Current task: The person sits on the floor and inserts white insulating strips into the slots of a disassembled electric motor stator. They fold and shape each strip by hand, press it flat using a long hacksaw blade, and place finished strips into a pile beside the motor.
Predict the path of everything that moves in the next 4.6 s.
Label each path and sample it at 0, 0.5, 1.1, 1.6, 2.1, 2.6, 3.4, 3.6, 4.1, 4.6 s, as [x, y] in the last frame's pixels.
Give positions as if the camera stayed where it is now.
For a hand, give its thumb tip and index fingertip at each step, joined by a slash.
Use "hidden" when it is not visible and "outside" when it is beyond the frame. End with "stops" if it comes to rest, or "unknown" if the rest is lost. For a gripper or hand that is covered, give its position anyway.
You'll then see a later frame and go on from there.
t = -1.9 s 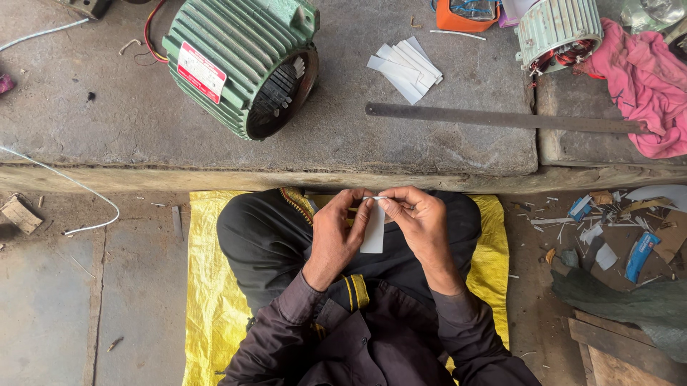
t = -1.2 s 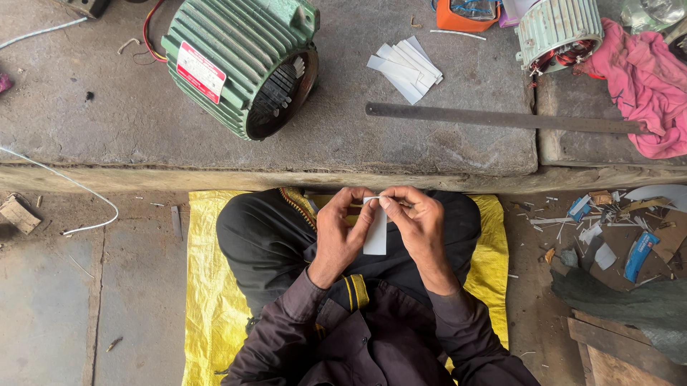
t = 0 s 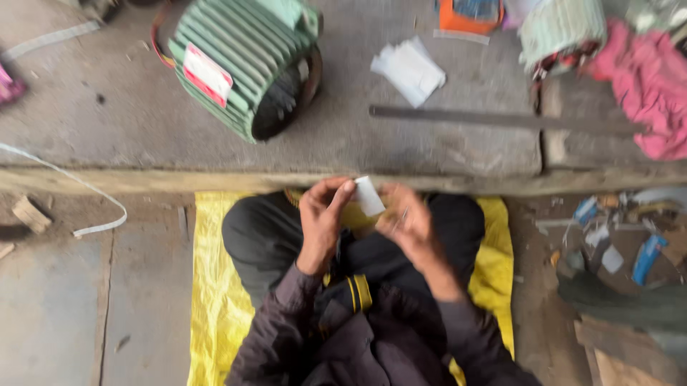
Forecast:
white insulating strip: [368, 196] [376, 213] [363, 223] [368, 225] [372, 222] [375, 224] [363, 159] stops
left hand: [350, 185]/[352, 184] [364, 201]/[363, 190] [358, 201]/[356, 190] [362, 203]/[364, 195] [367, 200]/[366, 190] [370, 201]/[368, 191] [355, 136]/[356, 129] stops
right hand: [386, 215]/[384, 201] [374, 192]/[367, 181] [370, 199]/[370, 193] [373, 204]/[372, 194] [377, 197]/[378, 189] [379, 198]/[380, 192] [366, 136]/[366, 132] stops

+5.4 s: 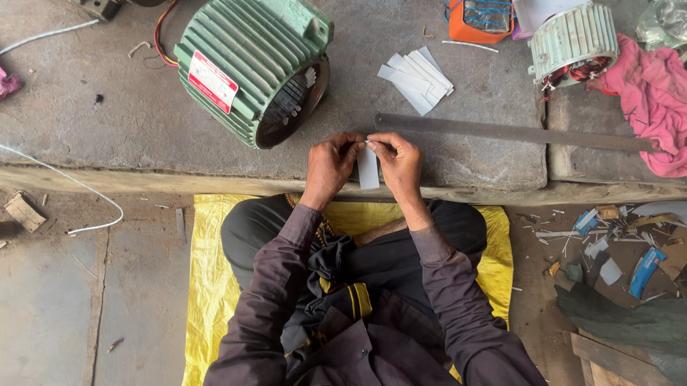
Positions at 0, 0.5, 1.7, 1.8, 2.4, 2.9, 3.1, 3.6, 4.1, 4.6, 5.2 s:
white insulating strip: [368, 166] [367, 165] [367, 165] [370, 163] [358, 169] [363, 164] [361, 165] [358, 164] [358, 161] [342, 118] [335, 145]
left hand: [361, 147]/[361, 138] [360, 145]/[360, 138] [358, 145]/[357, 139] [357, 144]/[356, 140] [350, 147]/[351, 143] [359, 143]/[359, 135] [361, 146]/[358, 138] [356, 142]/[355, 138] [350, 139]/[357, 136] [353, 142]/[355, 128] [374, 161]/[374, 147]
right hand: [369, 144]/[370, 138] [369, 144]/[369, 137] [370, 141]/[368, 138] [372, 142]/[370, 137] [360, 143]/[358, 139] [369, 141]/[367, 136] [368, 144]/[367, 139] [364, 146]/[364, 139] [369, 143]/[368, 142] [389, 126]/[392, 111] [319, 116]/[303, 105]

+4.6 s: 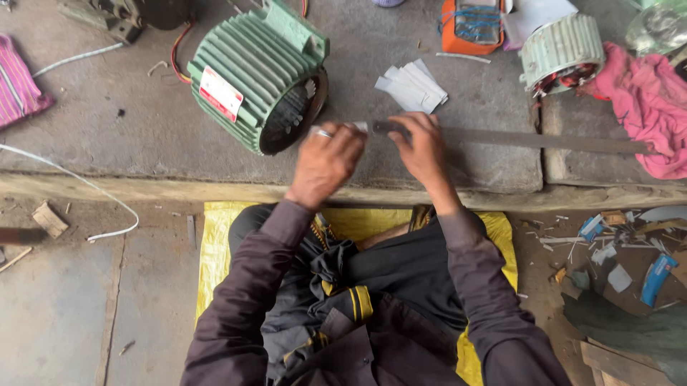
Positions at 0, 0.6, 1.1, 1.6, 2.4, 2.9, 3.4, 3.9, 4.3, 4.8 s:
white insulating strip: [343, 128] [339, 154] [341, 154] [383, 193] [308, 121] [295, 119] [350, 214] [324, 205] [336, 202] [334, 186]
left hand: [354, 150]/[356, 137] [376, 170]/[376, 156] [375, 169]/[374, 158] [381, 168]/[382, 167] [205, 150]/[210, 140] [216, 65]/[225, 72] [332, 198]/[335, 191] [316, 190]/[318, 186] [327, 189]/[329, 183] [324, 183]/[322, 177]
right hand: [390, 136]/[393, 121] [322, 127]/[307, 116] [323, 126]/[310, 118] [397, 175]/[393, 169] [321, 130]/[325, 117] [294, 127]/[310, 117] [356, 197]/[351, 177] [342, 168]/[356, 129] [581, 287]/[563, 231] [521, 343]/[566, 327]

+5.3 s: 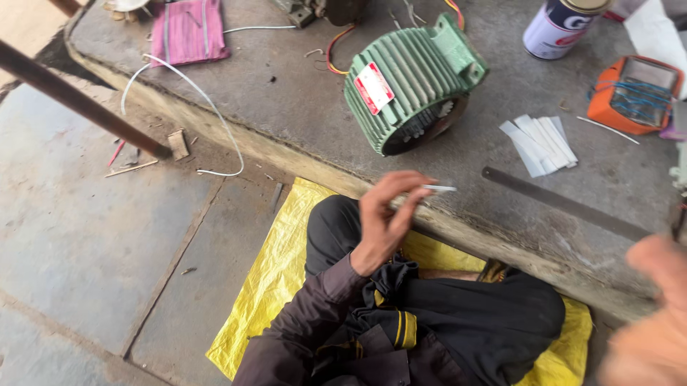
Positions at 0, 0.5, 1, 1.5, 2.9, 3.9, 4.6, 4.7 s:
white insulating strip: [438, 189] [229, 230] [440, 232] hidden [443, 197] [450, 187] stops
long hacksaw blade: [612, 223] [612, 223] [612, 223] [612, 223] [640, 226] [638, 236] [638, 236] [631, 236]
left hand: [423, 189]/[430, 178] [257, 197]/[245, 175] [442, 224]/[446, 215] [434, 214]/[436, 207] [471, 246]/[468, 206] [476, 234]/[473, 194] stops
right hand: outside/[682, 349] outside [465, 231]/[459, 223] [446, 226]/[447, 218] [473, 201]/[474, 191] [478, 185]/[480, 177] [483, 181]/[484, 176] [477, 186]/[480, 181]

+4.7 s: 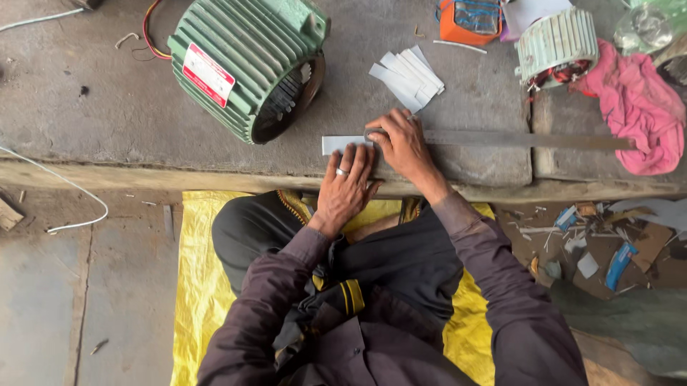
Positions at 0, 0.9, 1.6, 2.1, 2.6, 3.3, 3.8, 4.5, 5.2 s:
white insulating strip: [347, 144] [349, 143] [361, 163] [368, 187] hidden hidden [334, 146] [340, 154] [342, 149]
left hand: [382, 182]/[371, 145] [379, 187]/[362, 143] [348, 169]/[339, 154] [359, 193]/[358, 184] [356, 187]/[354, 180] [353, 140]/[347, 135] [376, 185]/[356, 147] [379, 191]/[364, 155] [381, 191]/[363, 152]
right hand: [371, 133]/[372, 127] [378, 135]/[378, 130] [373, 185]/[381, 178] [372, 189]/[375, 179] [370, 187]/[368, 179] [385, 129]/[388, 121] [363, 142]/[359, 132] [367, 134]/[364, 127] [367, 139]/[365, 133]

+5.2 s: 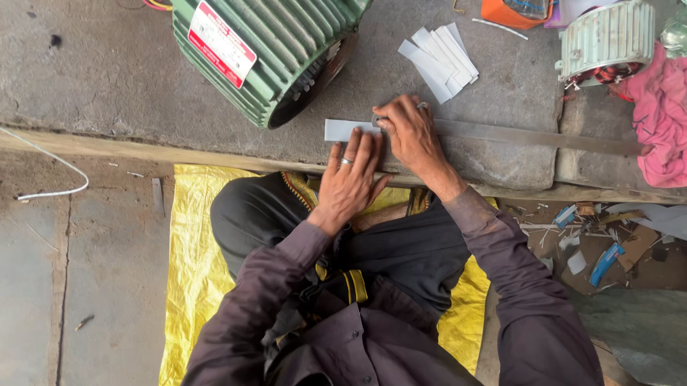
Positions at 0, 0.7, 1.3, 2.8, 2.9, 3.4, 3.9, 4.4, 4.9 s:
white insulating strip: [352, 130] [351, 128] [351, 125] hidden hidden [332, 154] [320, 99] [334, 156] [323, 112]
long hacksaw blade: [515, 135] [518, 143] [537, 128] [531, 129] stops
left hand: [389, 178]/[375, 135] [379, 173]/[367, 133] [385, 171]/[372, 129] [352, 198]/[365, 199] [349, 191]/[362, 193] [328, 161]/[332, 142] [244, 119]/[224, 115] [311, 153]/[314, 137] [309, 146]/[307, 127]
right hand: [380, 121]/[378, 115] [380, 141]/[377, 131] [404, 102]/[404, 92] [354, 240]/[354, 198] [355, 215]/[354, 192] [341, 162]/[343, 148] [314, 103]/[320, 91] [322, 163]/[327, 135] [329, 118]/[329, 108]

